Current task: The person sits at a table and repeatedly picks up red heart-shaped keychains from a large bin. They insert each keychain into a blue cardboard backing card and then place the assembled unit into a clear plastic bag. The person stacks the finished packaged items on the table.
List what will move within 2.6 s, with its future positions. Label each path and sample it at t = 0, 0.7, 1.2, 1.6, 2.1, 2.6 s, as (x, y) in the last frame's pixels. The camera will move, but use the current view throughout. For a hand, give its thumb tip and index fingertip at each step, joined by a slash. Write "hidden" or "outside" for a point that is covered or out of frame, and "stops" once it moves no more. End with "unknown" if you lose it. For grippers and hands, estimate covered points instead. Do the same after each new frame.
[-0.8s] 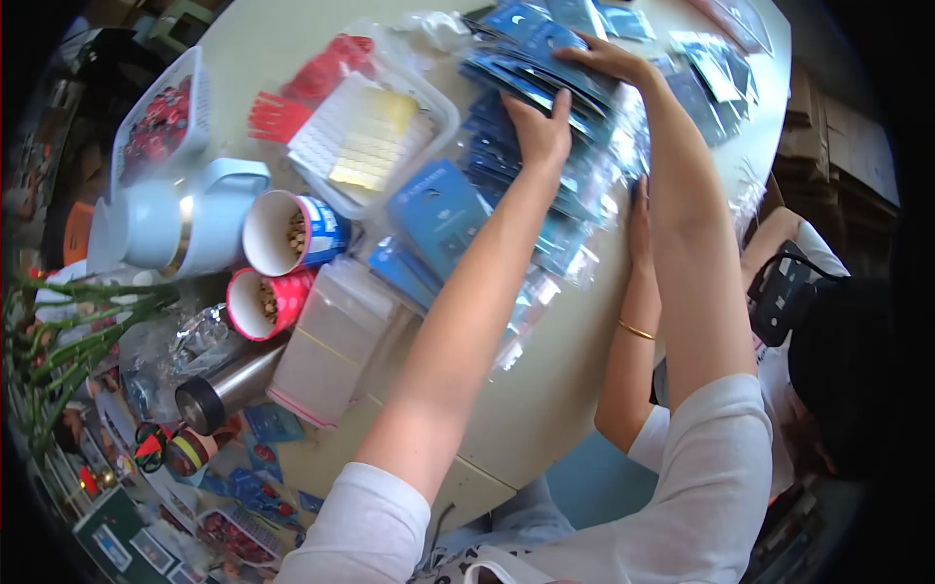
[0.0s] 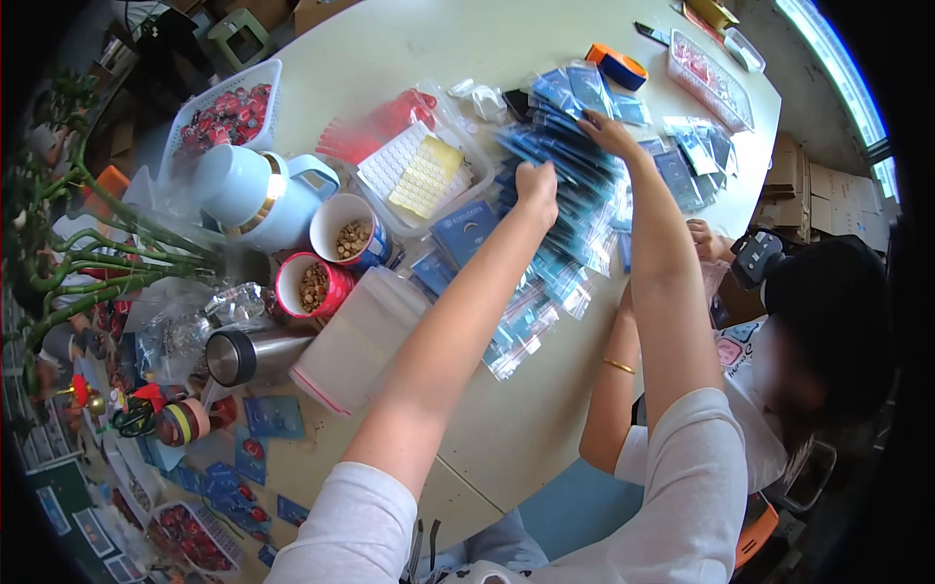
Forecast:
stack of bagged blue cards: (562, 146) (532, 178) stops
blue card with red heart keychain: (292, 511) (292, 511) (292, 511) (306, 517) (283, 524) (282, 534)
blue card with red heart keychain: (273, 416) (273, 416) (284, 395) (308, 456) (318, 483) (315, 503)
left hand: (554, 158)/(551, 158) (366, 529)/(362, 523) (339, 497)/(306, 516) (335, 499)/(322, 504) (317, 512)/(312, 502) (328, 520)/(314, 515)
right hand: (578, 121)/(583, 111) (472, 238)/(467, 223) (308, 407)/(294, 386) (318, 451)/(321, 452) (329, 484)/(332, 478) (274, 442)/(247, 433)

